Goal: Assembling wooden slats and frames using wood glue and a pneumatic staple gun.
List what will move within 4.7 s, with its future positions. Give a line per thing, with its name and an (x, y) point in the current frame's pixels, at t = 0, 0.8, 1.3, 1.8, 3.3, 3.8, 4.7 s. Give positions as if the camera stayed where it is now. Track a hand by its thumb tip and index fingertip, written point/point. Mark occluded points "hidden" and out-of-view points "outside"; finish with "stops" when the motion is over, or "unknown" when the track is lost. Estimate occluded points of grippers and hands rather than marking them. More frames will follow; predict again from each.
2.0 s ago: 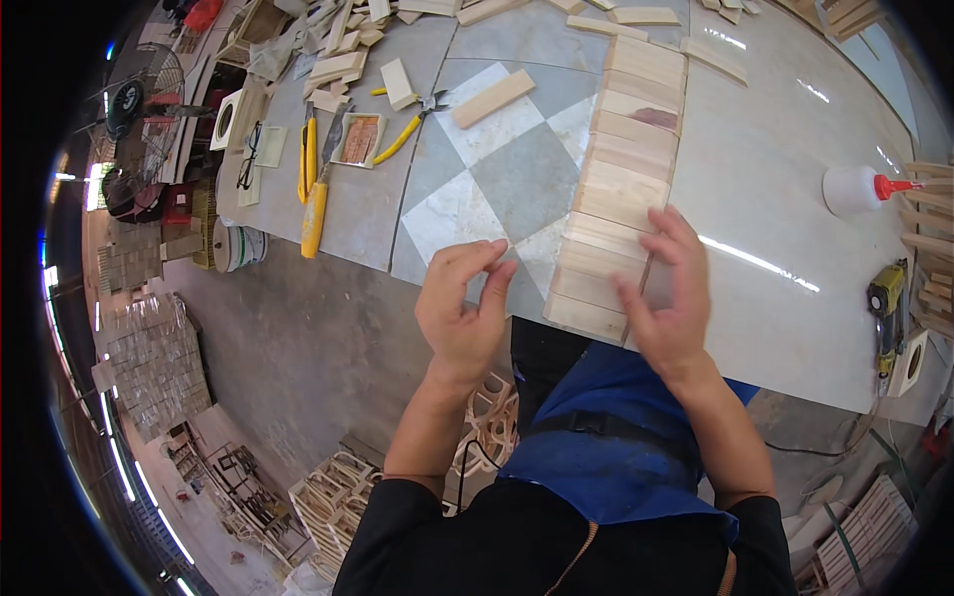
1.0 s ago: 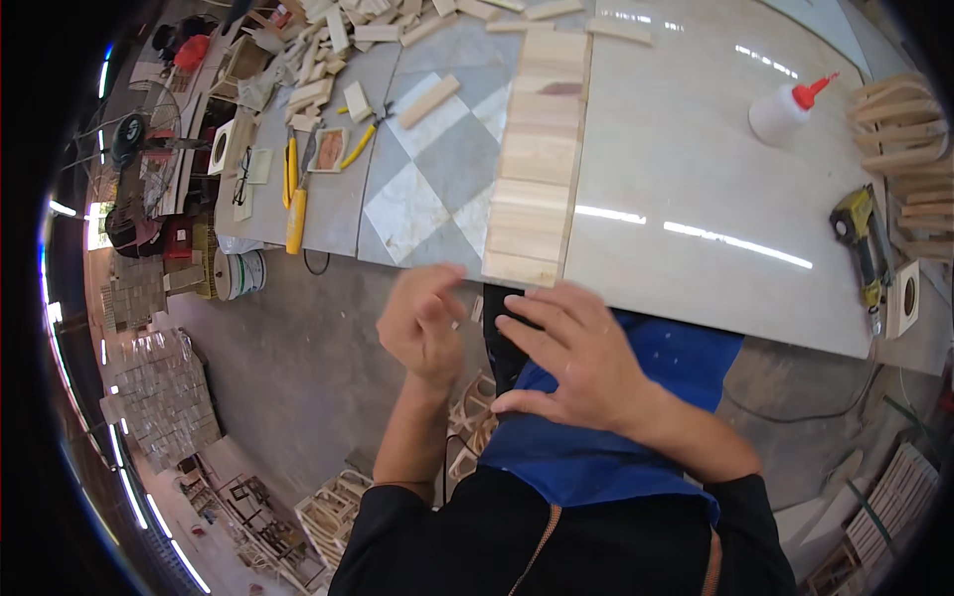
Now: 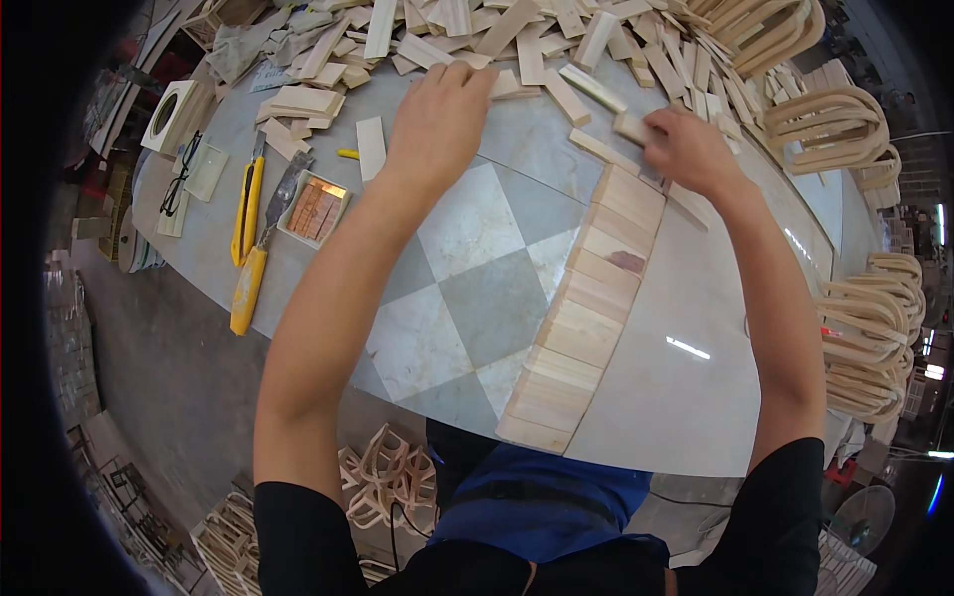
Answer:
pale wooden slat: (484, 86) (493, 151) (500, 194) (562, 153) (573, 150) stops
pale wooden slat: (504, 94) hidden hidden hidden (542, 190) (533, 175) (562, 170)
pinkish wooden slat: (565, 95) (562, 93) (566, 92) (632, 88) (709, 262) (709, 262) (684, 280)
whitish wooden slat: (593, 88) (580, 80) (617, 79) (655, 81) (727, 272) (729, 274) (713, 298)
pale wooden slat: (644, 134) hidden hidden hidden (725, 302) (727, 303) (712, 336)
left hand: (479, 103)/(487, 78) (476, 180)/(481, 155) (489, 224)/(491, 201) (551, 164)/(560, 154) (541, 202)/(563, 174) (506, 190)/(519, 160) (589, 239)/(633, 204)
right hand: (653, 146)/(654, 133) (567, 104)/(586, 65) (567, 117)/(581, 87) (631, 131)/(650, 103) (708, 285)/(726, 262) (709, 284)/(724, 263) (691, 304)/(697, 288)

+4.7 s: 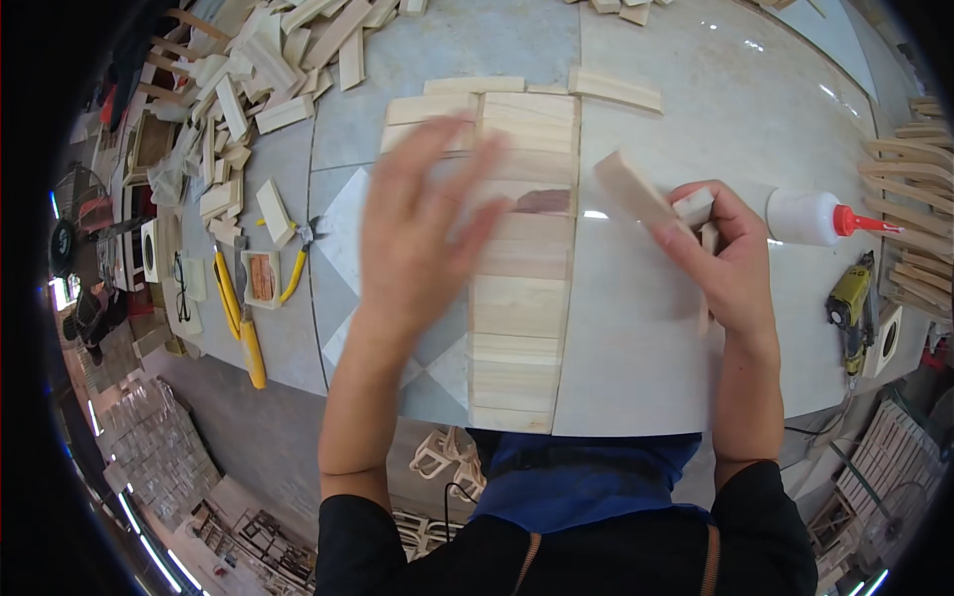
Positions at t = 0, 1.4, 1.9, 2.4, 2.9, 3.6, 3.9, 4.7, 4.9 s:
pinkish wooden slat: (638, 197) (421, 159) stops
whitish wooden slat: (692, 209) (673, 188) (695, 190) (697, 183) (690, 172) (713, 159) (726, 152) stops
pale wooden slat: (708, 261) hidden hidden hidden hidden hidden hidden (708, 225) (708, 225)
tan wooden slat: hidden hidden hidden hidden hidden hidden hidden (606, 227) (634, 212)
tan wooden slat: hidden hidden hidden hidden hidden (244, 182) (481, 264) (559, 237) (515, 253)
left hand: (486, 196)/(496, 140) (421, 188)/(418, 144) (331, 87)/(264, 53) (417, 23)/outside (234, 184)/(219, 139) (252, 219)/(249, 208) (493, 303)/(500, 290) (552, 284)/(544, 227) (507, 294)/(490, 239)
right hand: (666, 224)/(672, 198) (676, 221)/(665, 170) (688, 210)/(690, 174) (688, 197)/(686, 165) (688, 192)/(685, 160) (650, 182)/(655, 156) (671, 174)/(698, 136) (608, 258)/(585, 232) (634, 226)/(619, 189)

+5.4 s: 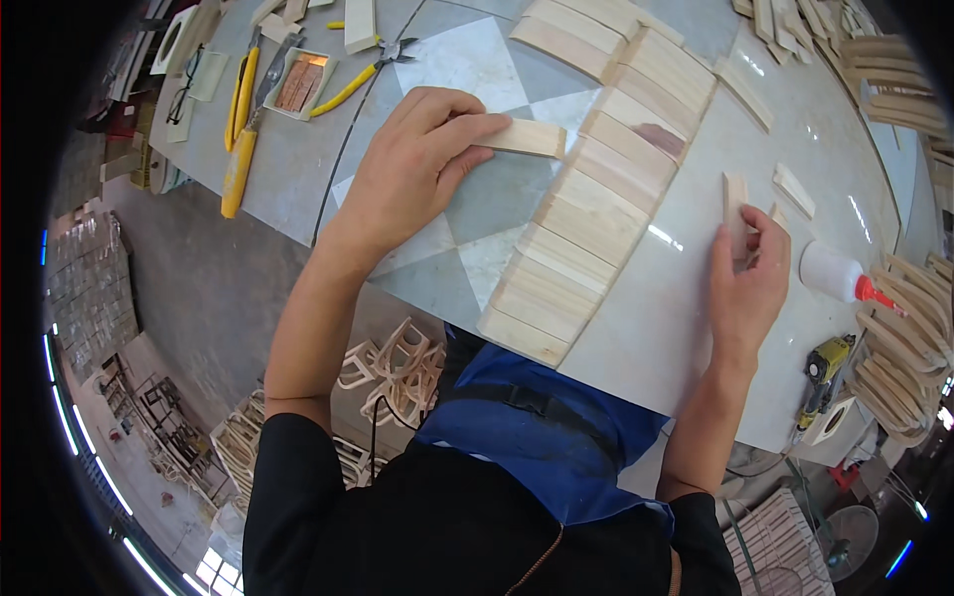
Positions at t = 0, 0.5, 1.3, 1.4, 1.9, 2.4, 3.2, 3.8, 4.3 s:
whitish wooden slat: (794, 191) (794, 191) (794, 191) (794, 191) (794, 191) (794, 191) (778, 213) (761, 202) (751, 202)
pale wooden slat: (777, 226) (777, 226) (777, 226) (771, 246) (574, 159) (526, 100) (526, 100) (528, 100) (522, 106)
tan wooden slat: (735, 212) (519, 78) (545, 71) stops
tan wooden slat: (516, 137) (455, 96) (471, 110) (471, 110) (468, 117) (474, 130) (494, 123) (505, 121) (505, 121)
left hand: (479, 154)/(498, 116) (420, 112)/(435, 91) (426, 132)/(452, 93) (430, 130)/(456, 85) (421, 135)/(446, 105) (436, 144)/(454, 125) (457, 134)/(463, 78) (482, 83)/(464, 83) (475, 82)/(457, 90)
right hand: (727, 241)/(746, 215) (545, 117)/(540, 88) (773, 258)/(800, 239) (763, 268)/(788, 256) (601, 215)/(613, 192) (630, 146)/(625, 117) (783, 247)/(791, 224) (760, 240)/(770, 218) (751, 242)/(762, 219)

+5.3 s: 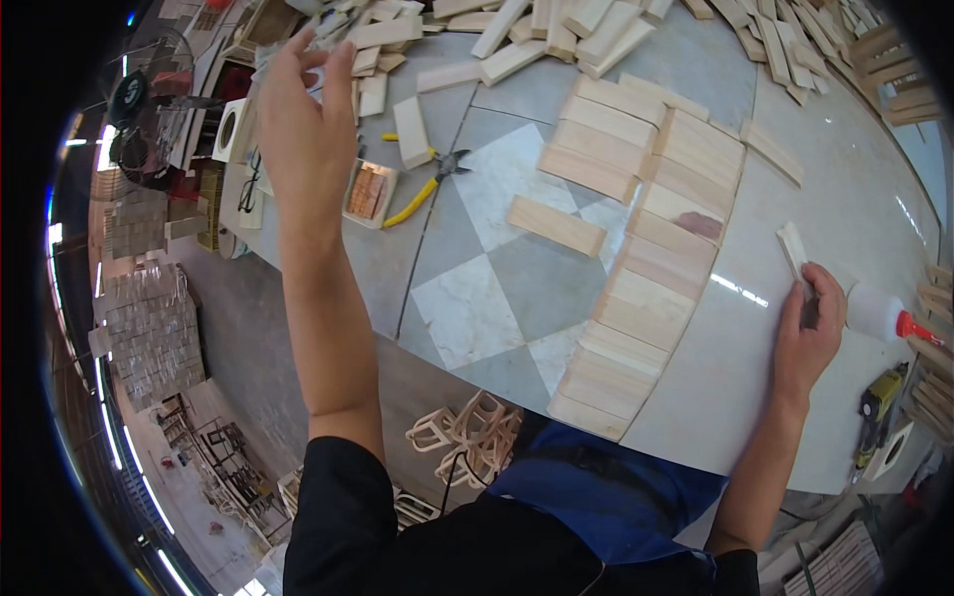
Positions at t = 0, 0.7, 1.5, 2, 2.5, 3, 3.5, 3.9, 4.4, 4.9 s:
whitish wooden slat: (794, 253) (559, 259) (559, 261) (494, 350) hidden hidden hidden hidden hidden hidden
pale wooden slat: hidden hidden hidden hidden (609, 35) (635, 27) (566, 255) (549, 266) (552, 255) (557, 252)
pale wooden slat: hidden hidden hidden hidden (624, 50) (636, 39) (556, 285) (494, 287) (524, 292) (536, 281)
left hand: (352, 52)/(329, 44) (490, 263)/(491, 214) (522, 272)/(529, 248) (477, 369)/(482, 346) (523, 114)/(500, 89) (596, 53)/(604, 32) (511, 254)/(536, 235) (468, 306)/(477, 291) (505, 307)/(510, 283) (514, 291)/(511, 237)
right hand: (797, 296)/(805, 272) (640, 300)/(634, 274) (724, 312)/(724, 292) (725, 306)/(726, 288) (718, 308)/(720, 287) (712, 309)/(715, 289) (624, 338)/(638, 291) (580, 304)/(575, 283) (606, 303)/(603, 283) (636, 347)/(635, 327)

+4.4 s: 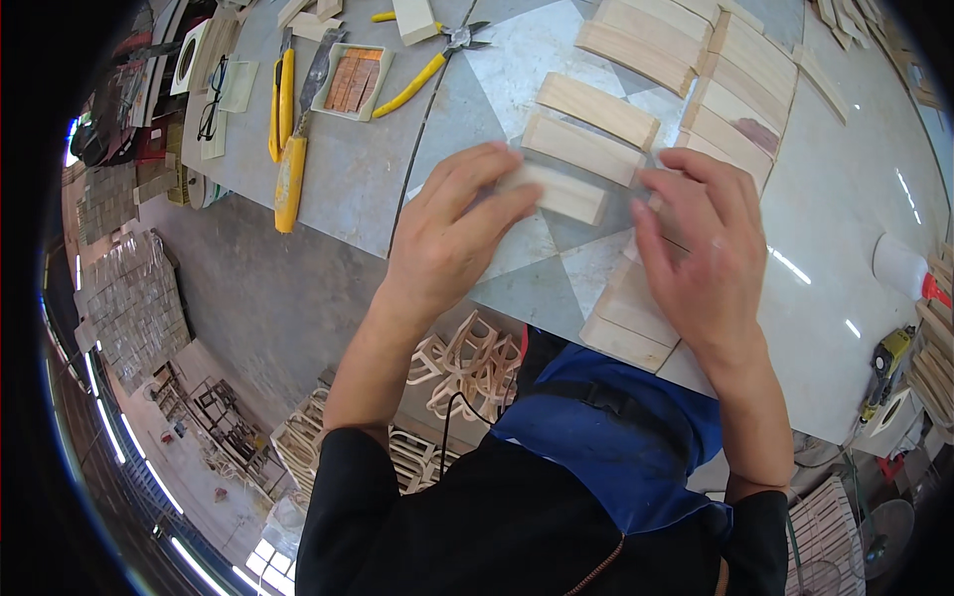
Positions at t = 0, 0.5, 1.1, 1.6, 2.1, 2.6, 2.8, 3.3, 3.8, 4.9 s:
tan wooden slat: (598, 110) (598, 110) (616, 85) (593, 75) (594, 78) (610, 82) (617, 83) (637, 89) stops
pale wooden slat: (583, 149) (591, 145) (615, 122) (611, 121) (611, 121) (609, 113) (609, 114) (625, 120) stops
pale wooden slat: (552, 191) (567, 177) (596, 152) (586, 152) (586, 152) (594, 146) (596, 146) (612, 153) stops
left hand: (523, 211)/(532, 180) (534, 191)/(535, 124) (565, 169)/(571, 113) (559, 175)/(516, 52) (578, 179)/(545, 32) (578, 163)/(565, 38) (579, 161)/(554, 34) (638, 106)/outside (702, 23)/outside (671, 6)/outside
right hand: (649, 208)/(650, 183) (681, 263)/(684, 238) (684, 257)/(689, 236) (695, 249)/(698, 230) (751, 265)/(767, 240) (758, 256)/(769, 234) (758, 252)/(766, 230) (747, 266)/(761, 241) (745, 272)/(758, 245) (810, 7)/outside

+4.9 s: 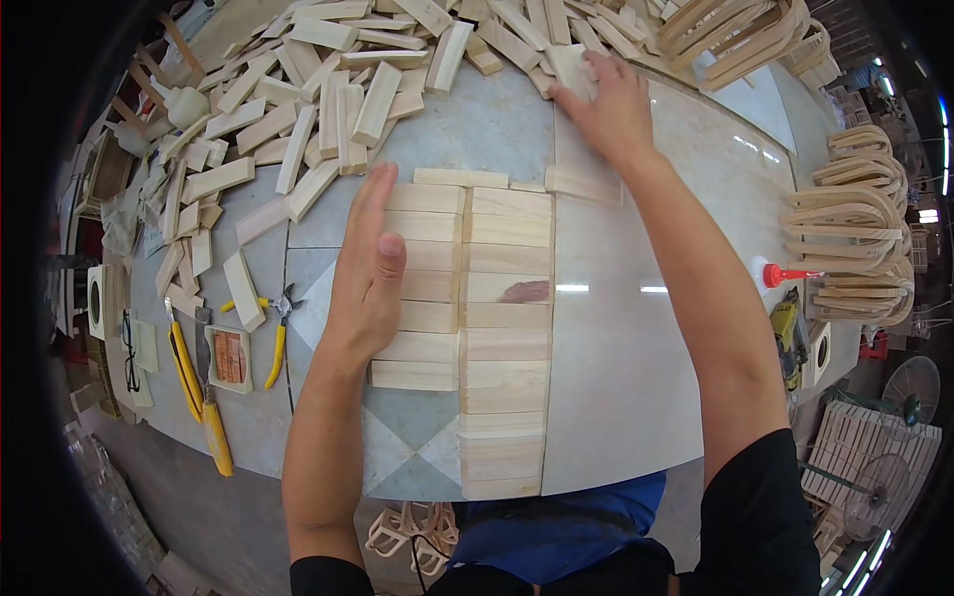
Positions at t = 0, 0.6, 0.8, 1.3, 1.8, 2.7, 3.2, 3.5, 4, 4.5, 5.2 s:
pale wooden slat: (584, 185) (584, 185) (584, 185) (568, 229) (626, 322) (414, 392) stops
pale wooden slat: hidden (619, 161) (657, 205) (648, 298) (663, 302) (620, 347) (414, 444) (397, 428) (415, 412) stops
pale wooden slat: hidden hidden hidden (659, 274) (669, 293) (670, 310) (670, 310) (670, 310) (670, 310) (669, 304) (434, 475)
whitish wooden slat: hidden hidden (637, 209) (649, 319) stops
small bunch of wooden slats: (571, 72) (601, 137) (601, 137) (601, 137) (601, 137) (601, 137) (601, 137) (601, 137) hidden hidden hidden
left hand: (407, 240)/(399, 174) (411, 227)/(399, 174) (418, 230)/(393, 173) (563, 240)/(548, 220) (571, 341)/(608, 303) (395, 398)/(391, 375) (377, 430)/(346, 400) (383, 443)/(361, 421) (408, 424)/(393, 397) (397, 427)/(380, 395) (412, 473)/(419, 457)
right hand: (572, 89)/(591, 58) (627, 179)/(629, 139) (645, 234)/(655, 196) (641, 307)/(655, 278) (655, 315)/(662, 293) (628, 377)/(634, 363) (450, 451)/(445, 448) (427, 440)/(422, 436) (658, 328)/(669, 299) (667, 321)/(680, 298) (504, 473)/(500, 461)

